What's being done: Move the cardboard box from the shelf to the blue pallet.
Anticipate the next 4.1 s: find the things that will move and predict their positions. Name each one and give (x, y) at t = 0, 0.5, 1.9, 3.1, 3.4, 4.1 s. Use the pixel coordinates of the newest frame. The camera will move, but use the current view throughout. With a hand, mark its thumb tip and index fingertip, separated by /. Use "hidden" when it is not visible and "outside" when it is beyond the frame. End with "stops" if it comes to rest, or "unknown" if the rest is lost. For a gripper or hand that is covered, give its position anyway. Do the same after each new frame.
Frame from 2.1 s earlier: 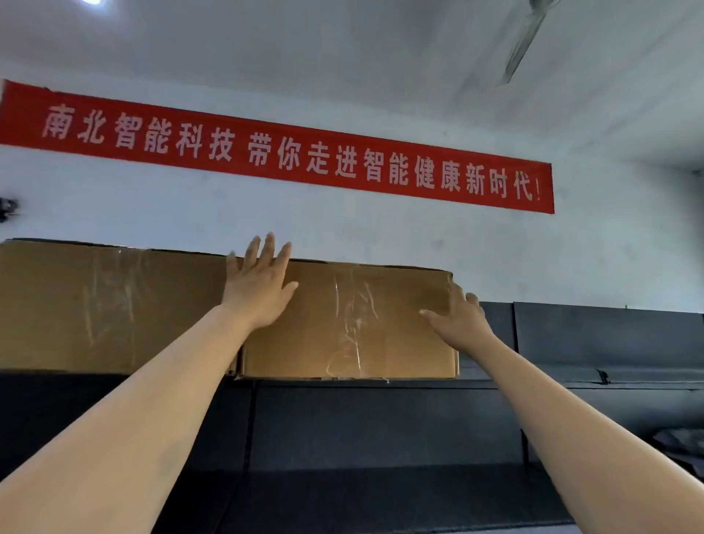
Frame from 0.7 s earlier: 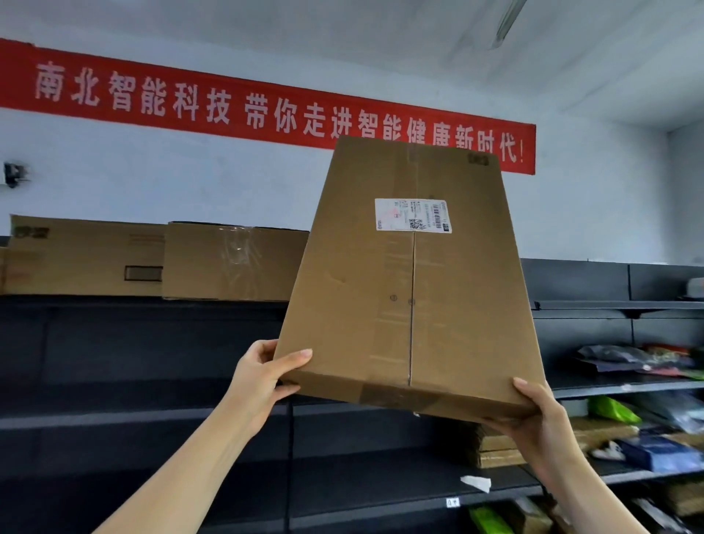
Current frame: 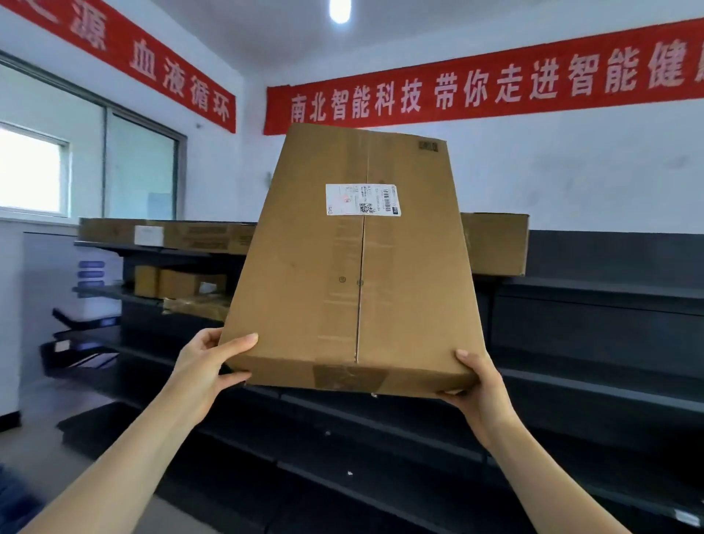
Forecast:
flat brown cardboard box with small QR code: (361, 264) (36, 273) outside outside outside outside
left hand: (244, 340)/(234, 331) outside outside outside outside outside
right hand: (447, 352)/(445, 330) (142, 319)/(144, 310) outside outside outside outside

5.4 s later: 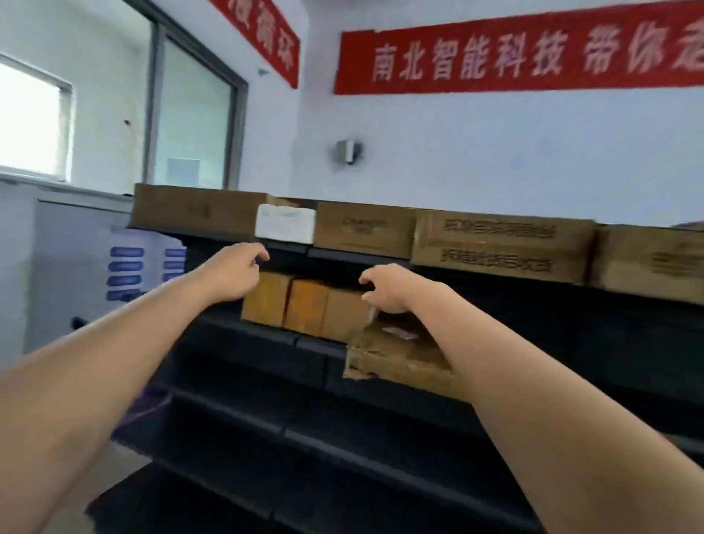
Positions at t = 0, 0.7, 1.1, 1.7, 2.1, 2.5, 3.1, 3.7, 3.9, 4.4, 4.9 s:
left hand: (276, 261)/(288, 253) outside outside outside outside outside outside outside outside outside unknown
right hand: (386, 291)/(378, 274) outside outside outside outside outside outside outside outside unknown

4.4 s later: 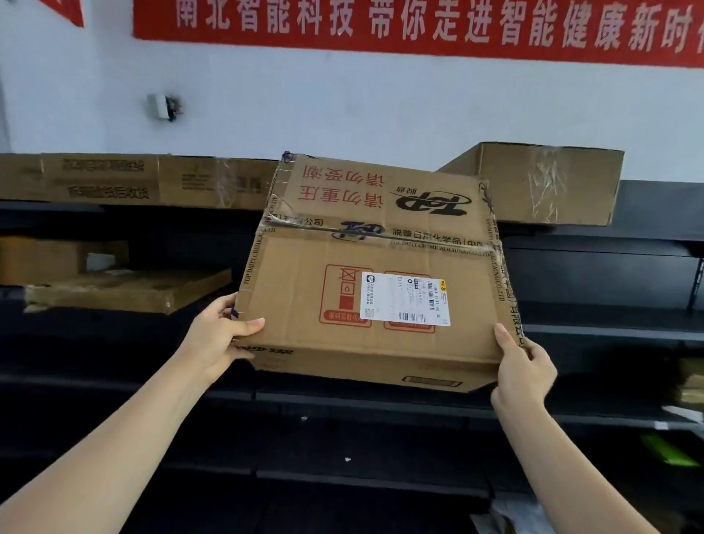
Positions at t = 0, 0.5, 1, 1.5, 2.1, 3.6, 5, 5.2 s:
cardboard box with red print and TOP logo: (374, 273) (123, 393) hidden hidden hidden hidden hidden hidden
left hand: (260, 328)/(250, 298) outside unknown
right hand: (500, 328)/(508, 334) (356, 465)/(373, 458) unknown

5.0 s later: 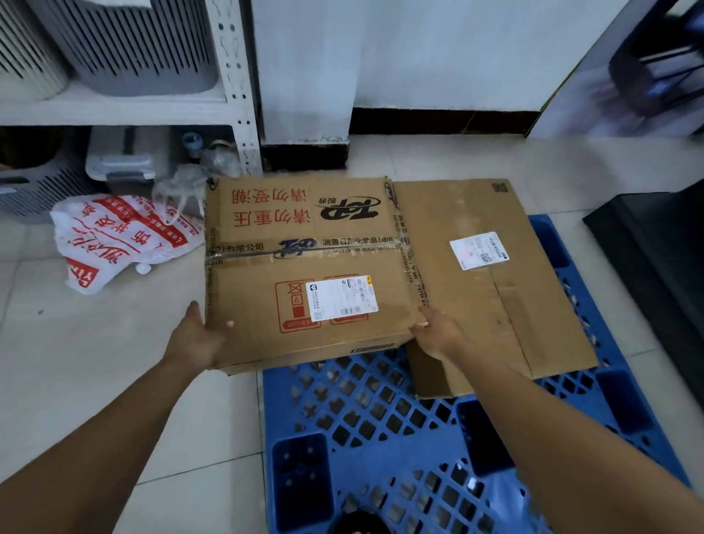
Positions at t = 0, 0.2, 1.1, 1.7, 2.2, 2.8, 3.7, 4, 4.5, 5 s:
cardboard box with red print and TOP logo: (310, 273) (295, 265) stops
left hand: (233, 316)/(198, 297) (216, 225)/(219, 205) unknown
right hand: (414, 319)/(423, 302) (463, 278)/(461, 257) unknown

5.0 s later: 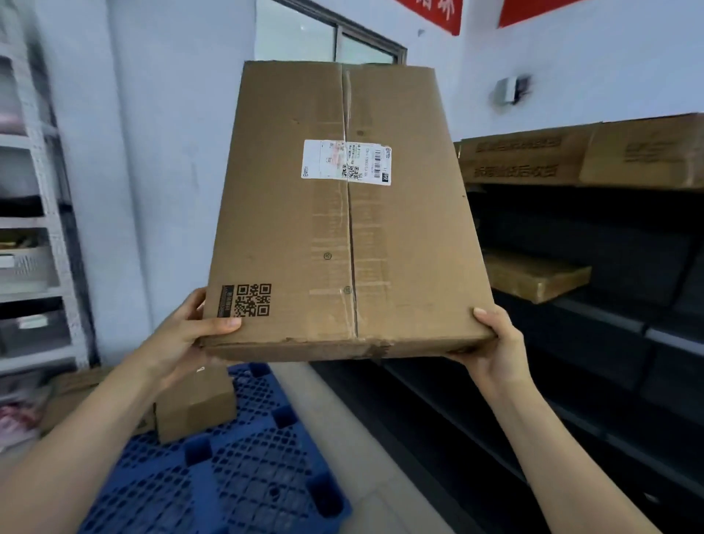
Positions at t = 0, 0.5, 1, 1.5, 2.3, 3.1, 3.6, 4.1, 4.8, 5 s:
taped brown cardboard box with large QR code: (348, 218) (279, 251) (279, 281) (274, 314) (257, 355) (256, 366) (255, 366) (253, 363) stops
left hand: (229, 330)/(235, 289) (234, 289)/(226, 283) (253, 287)/(246, 291) (256, 317)/(252, 323) (243, 374)/(234, 374) (243, 412)/(232, 402) (242, 409)/(235, 395) (237, 398)/(232, 384) (230, 393)/(230, 380) (228, 393)/(229, 381)
right hand: (459, 307)/(455, 299) (343, 280)/(343, 279) (321, 286)/(319, 291) (307, 317)/(306, 321) (288, 359)/(288, 361) (280, 368)/(285, 376) (284, 372)/(286, 374) (281, 370)/(283, 371) (278, 367)/(285, 370) (278, 367)/(286, 364)

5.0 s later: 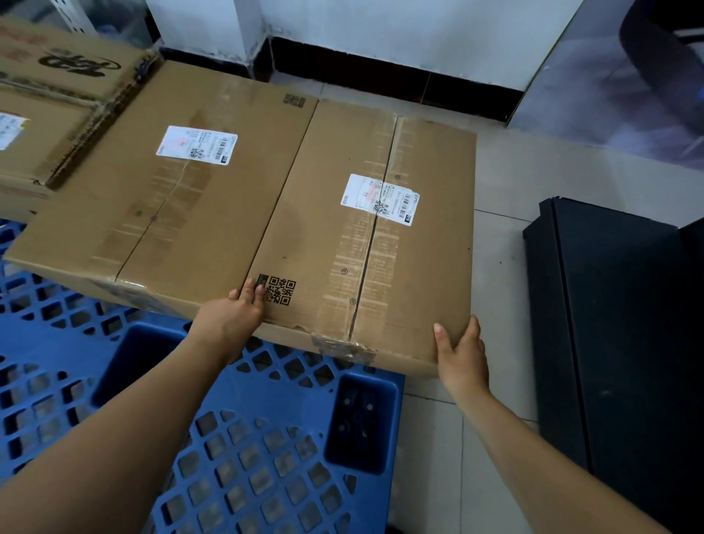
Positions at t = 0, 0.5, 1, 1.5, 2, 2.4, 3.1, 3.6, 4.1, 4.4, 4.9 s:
taped brown cardboard box with large QR code: (368, 237) (379, 277) stops
left hand: (233, 321)/(264, 274) (83, 223)/(134, 175) unknown
right hand: (437, 323)/(472, 313) (414, 288)/(420, 266) unknown

